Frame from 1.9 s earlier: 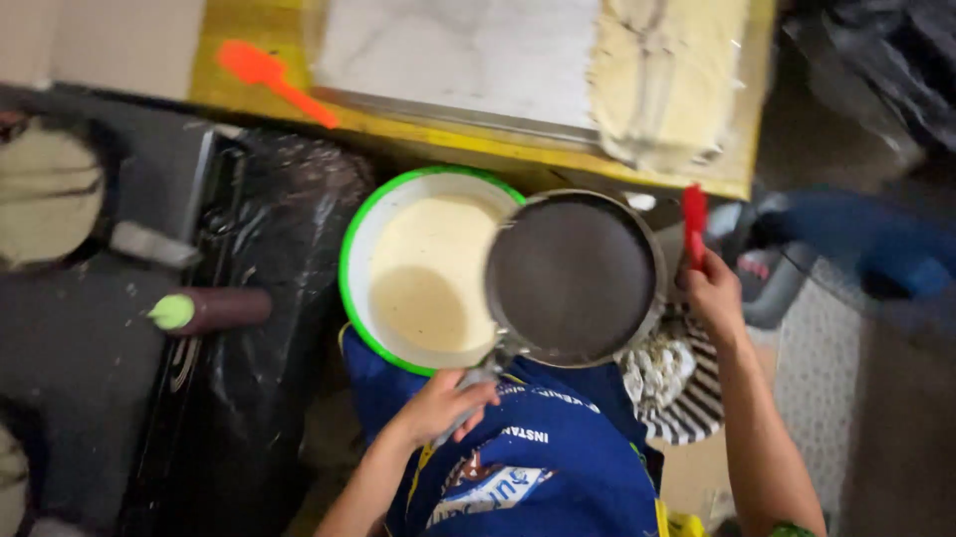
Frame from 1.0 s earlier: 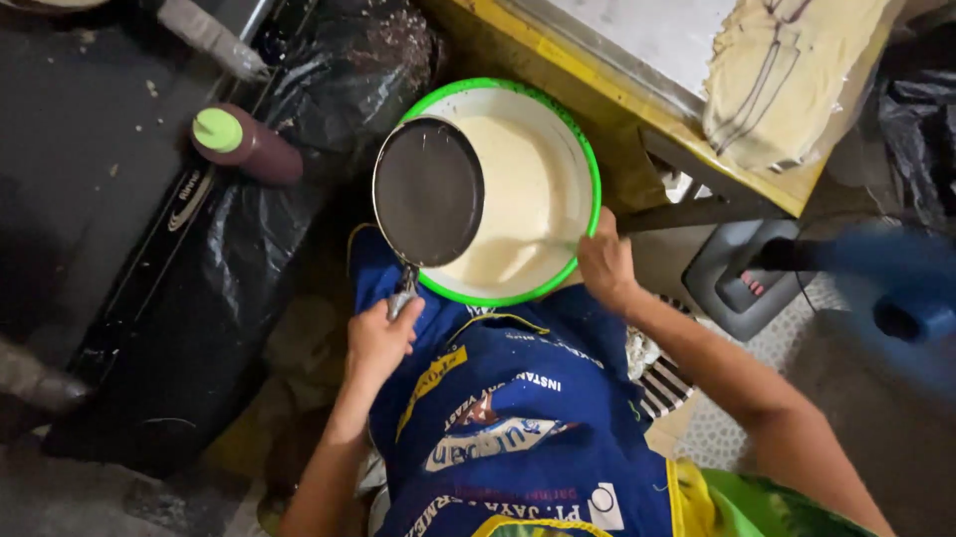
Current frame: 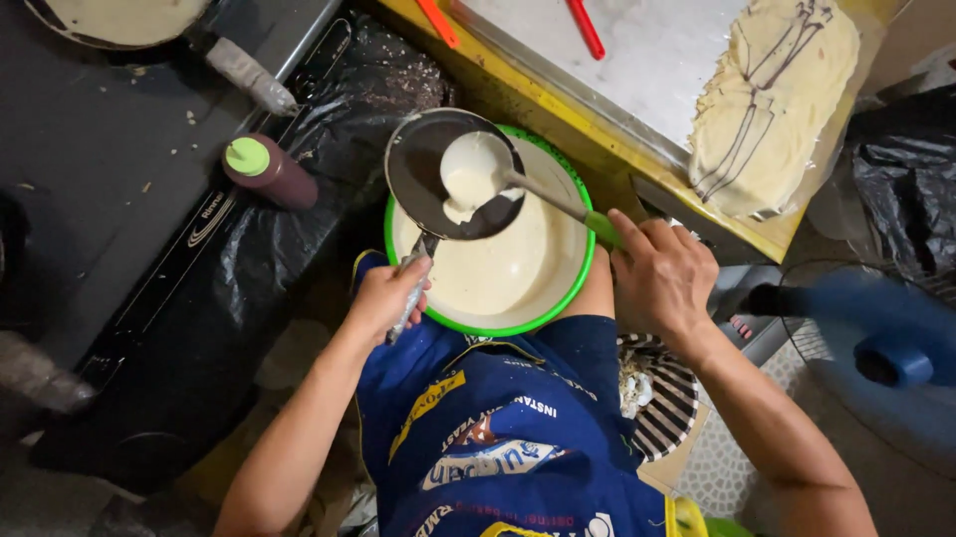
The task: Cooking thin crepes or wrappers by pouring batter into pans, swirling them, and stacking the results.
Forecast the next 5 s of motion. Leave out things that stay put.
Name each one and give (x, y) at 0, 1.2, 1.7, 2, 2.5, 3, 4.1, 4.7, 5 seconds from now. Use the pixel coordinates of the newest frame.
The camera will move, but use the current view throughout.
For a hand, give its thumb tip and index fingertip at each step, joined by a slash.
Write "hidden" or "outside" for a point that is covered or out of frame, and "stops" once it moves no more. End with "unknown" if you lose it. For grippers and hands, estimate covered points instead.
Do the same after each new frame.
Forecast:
small frying pan with wrapped handle: (453, 175) (518, 222) (529, 203) (553, 210) (534, 198) (536, 195) (534, 210) (420, 136) (436, 150)
ladle with green handle: (530, 186) (572, 201) (617, 203) (618, 182) (624, 185) (625, 189) (657, 172) (557, 283) (553, 299)
left hand: (426, 261)/(427, 288) (484, 279)/(469, 304) (486, 308)/(473, 327) (497, 312)/(487, 332) (484, 308)/(475, 330) (485, 312)/(475, 334) (476, 320)/(473, 340) (422, 303)/(415, 320) (452, 300)/(464, 316)
right hand: (621, 246)/(613, 214) (629, 263)/(635, 233) (671, 281)/(682, 256) (664, 264)/(675, 238) (688, 272)/(700, 248) (692, 264)/(703, 243) (759, 224)/(737, 216) (599, 313)/(600, 294) (587, 321)/(582, 310)

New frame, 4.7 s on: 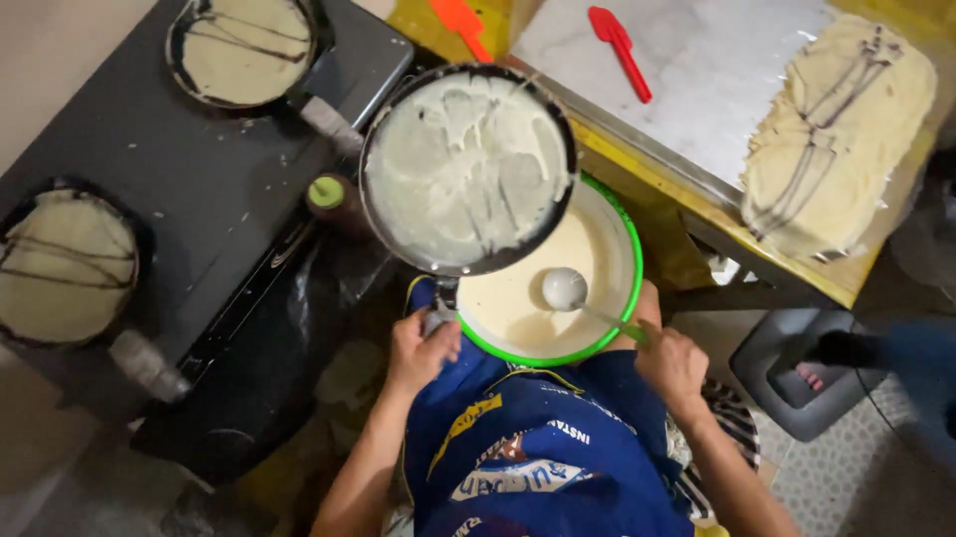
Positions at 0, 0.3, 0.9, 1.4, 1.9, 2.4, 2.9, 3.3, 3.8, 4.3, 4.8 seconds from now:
small frying pan with wrapped handle: (468, 170) (480, 183) (465, 268) (359, 68) (259, 55) stops
small frying pan with wrapped handle: (243, 48) (243, 48) (243, 48) outside (652, 102) (931, 72) (848, 22) (257, 202) (293, 277) (582, 272) (533, 235)
ladle with green handle: (597, 313) (594, 329) (613, 343) stops
squeeze bottle with green cap: (338, 204) (338, 204) (338, 204) (338, 204) (338, 204) (338, 204) (338, 204) (379, 203) (431, 201) (627, 259) (637, 278)
left hand: (462, 323)/(455, 338) (490, 322)/(501, 338) (490, 364)/(483, 380) (426, 179)/(437, 192) (338, 98)/(357, 105) (414, 202)/(464, 218) (548, 274)/(547, 258) (403, 355)/(394, 334) (366, 396)/(373, 407) (538, 366)/(521, 384) (500, 348)/(488, 370)
right hand: (641, 345)/(643, 327) (629, 354)/(624, 342) (538, 218)/(540, 195) (337, 36)/(330, 59) (709, 229)/(690, 238) (863, 222)/(914, 182) (783, 182)/(783, 177) (429, 274)/(417, 293) (435, 221)/(437, 209) (628, 306)/(644, 254) (610, 302)/(647, 263)

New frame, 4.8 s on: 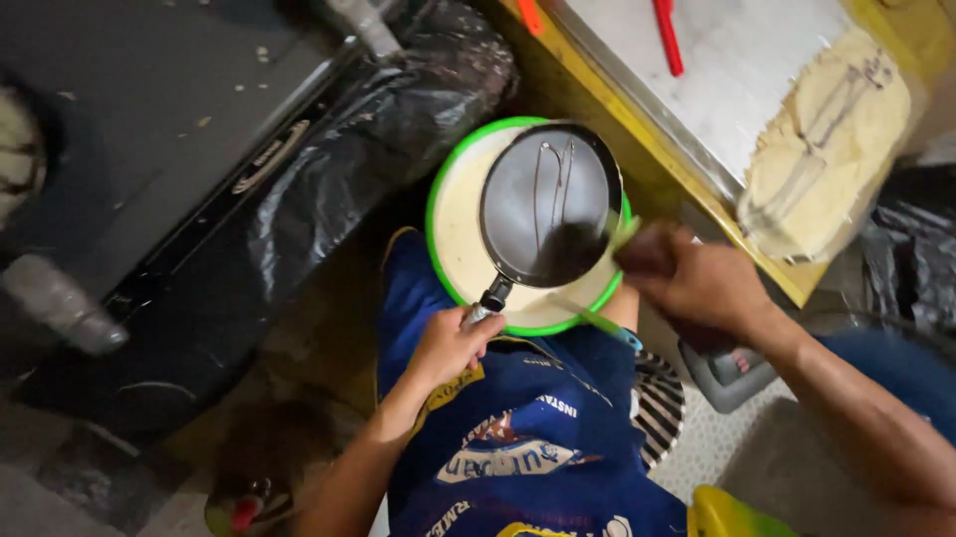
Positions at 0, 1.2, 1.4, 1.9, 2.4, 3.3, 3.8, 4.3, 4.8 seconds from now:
small frying pan with wrapped handle: (551, 204) (522, 212) (529, 207) (534, 182) (495, 176) (579, 222) (598, 218) (549, 207) (547, 228)
ladle with green handle: (592, 318) (615, 269) (656, 271) (616, 226) (614, 180) (631, 216) (665, 210) (665, 220) (587, 304)
squeeze bottle with green cap: (657, 265) (350, 154) stops
left hand: (501, 320)/(484, 341) (471, 308)/(434, 321) (468, 289)/(430, 294) (482, 255)/(472, 281) (465, 271)/(474, 297) (529, 292)/(506, 309) (529, 313)/(515, 330) (498, 300)/(476, 314) (470, 306)/(451, 303)
right hand: (626, 286)/(660, 250) (650, 297)/(651, 292) (706, 302)/(711, 298) (679, 295)/(688, 260) (677, 255)/(678, 221) (662, 291)/(674, 263) (687, 296)/(705, 267) (686, 293)/(698, 272) (617, 329)/(609, 318)

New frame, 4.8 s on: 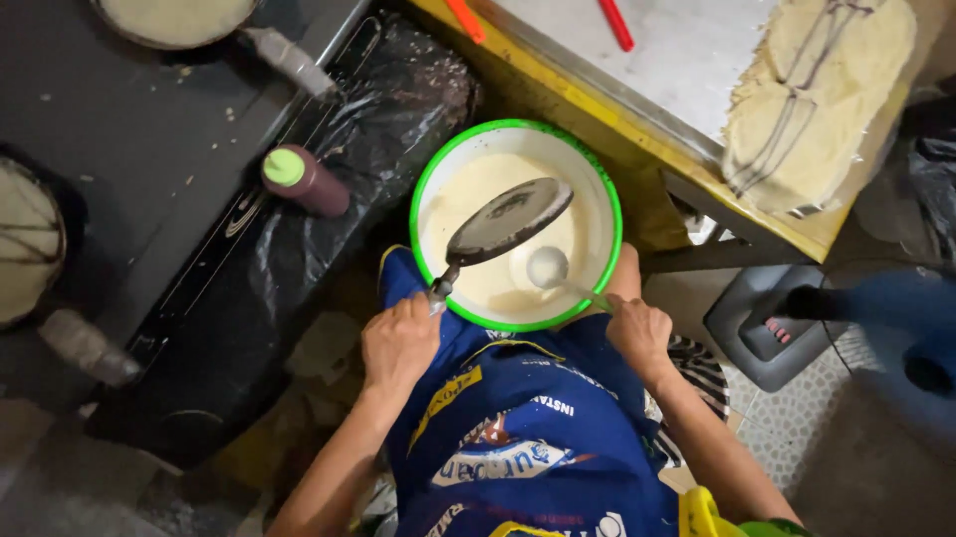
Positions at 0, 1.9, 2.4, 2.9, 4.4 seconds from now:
small frying pan with wrapped handle: (509, 221) outside stops
small frying pan with wrapped handle: (24, 242) (591, 133) (850, 66) (860, 28) (525, 241)
ladle with green handle: (580, 291) (606, 310) stops
squeeze bottle with green cap: (306, 180) (306, 180) (306, 180) (306, 180) (584, 226)
left hand: (441, 305)/(422, 305) (146, 374)/(137, 358) unknown
right hand: (616, 312)/(608, 302) (662, 280)/(628, 254) (828, 189)/(871, 154) (897, 127)/(929, 86) (563, 262)/(582, 218)

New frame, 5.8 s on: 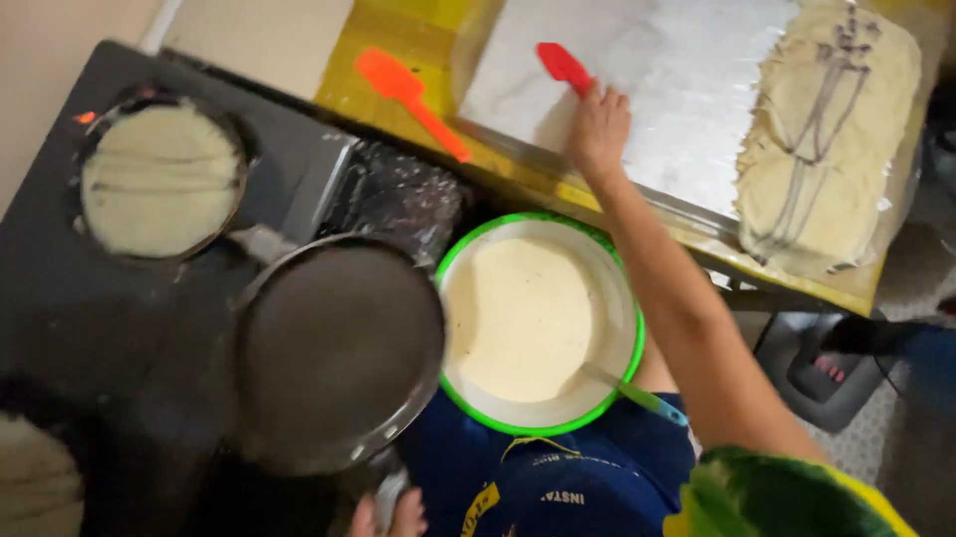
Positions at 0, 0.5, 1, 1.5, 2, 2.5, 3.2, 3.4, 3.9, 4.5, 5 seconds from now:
small frying pan with wrapped handle: (341, 354) (676, 344) (762, 445) (767, 412) (754, 429) (779, 440) (823, 459) (652, 335) (437, 338) (480, 345) (505, 312)
ladle with green handle: (630, 392) (630, 392) (630, 392) (630, 392) (630, 392) (630, 392) (630, 392) (630, 392) (630, 392) (633, 331) (606, 341)
red spatula: (572, 73) (762, 414) (795, 507) (833, 496) (814, 469) (880, 504) (805, 368) (778, 319) (628, 139) stops
left hand: (413, 492)/(385, 484) (615, 415)/(600, 429) (695, 479)/(667, 489) (698, 472)/(671, 477) (686, 478)/(660, 485) (696, 478)/(672, 491) (706, 501)/(684, 514) (588, 482)/(580, 477) (463, 487)/(453, 473) (468, 466)/(456, 469) (474, 406)/(469, 423)
right hand: (586, 117)/(598, 78) (743, 435)/(749, 419) (767, 514)/(766, 500) (787, 515)/(791, 503) (782, 493)/(783, 479) (825, 508)/(828, 498) (786, 478)/(783, 475) (744, 346)/(754, 319) (609, 266)/(610, 253) (696, 359)/(704, 365) (717, 395)/(704, 358)

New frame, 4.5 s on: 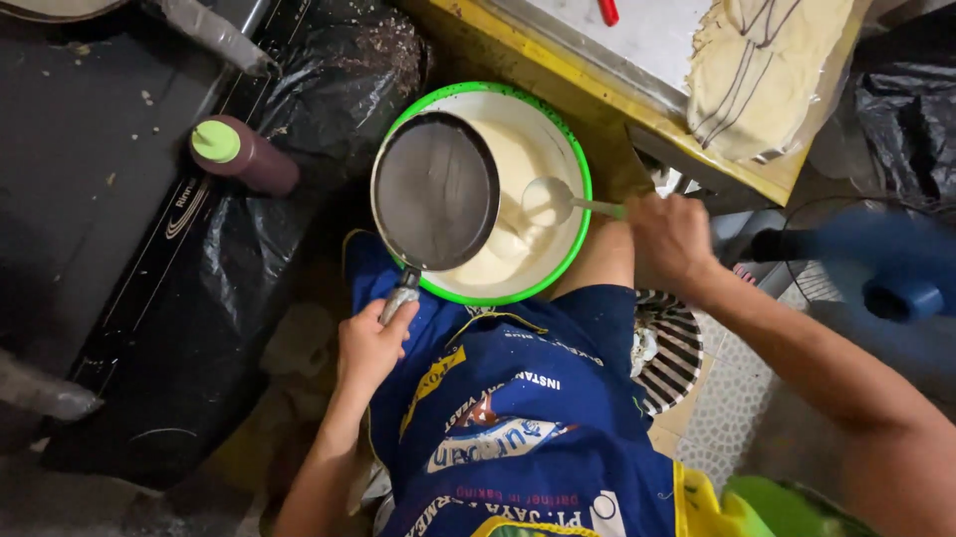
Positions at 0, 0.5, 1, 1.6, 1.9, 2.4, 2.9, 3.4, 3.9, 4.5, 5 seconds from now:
small frying pan with wrapped handle: (60, 7) (60, 7) (60, 7) (60, 7) (60, 7) (60, 7) (60, 7) (60, 7) (60, 7) outside outside
small frying pan with wrapped handle: (435, 191) (462, 158) (412, 145) (462, 105) (501, 185) (512, 154) (510, 152) (512, 199) (456, 159) outside outside
ladle with green handle: (583, 204) (558, 184) (524, 111) (513, 169) (558, 147) (601, 139) (611, 123) (551, 258) (552, 267) (563, 273) (563, 273)
left hand: (416, 305)/(404, 315) (425, 251)/(419, 273) (389, 245)/(403, 267) (463, 238)/(470, 253) (464, 236)/(453, 260) (457, 271)/(445, 285) (455, 272)/(448, 289) (413, 286)/(407, 278) (432, 282)/(421, 278) (382, 162)/(387, 178) (196, 19)/(236, 34)
right hand: (637, 230)/(643, 233) (653, 232)/(646, 196) (631, 173)/(616, 142) (633, 221)/(608, 192) (646, 216)/(645, 179) (675, 223)/(684, 185) (686, 210)/(699, 174) (600, 278)/(581, 265) (567, 251)/(592, 238) outside/(153, 0) (633, 126)/(635, 147)

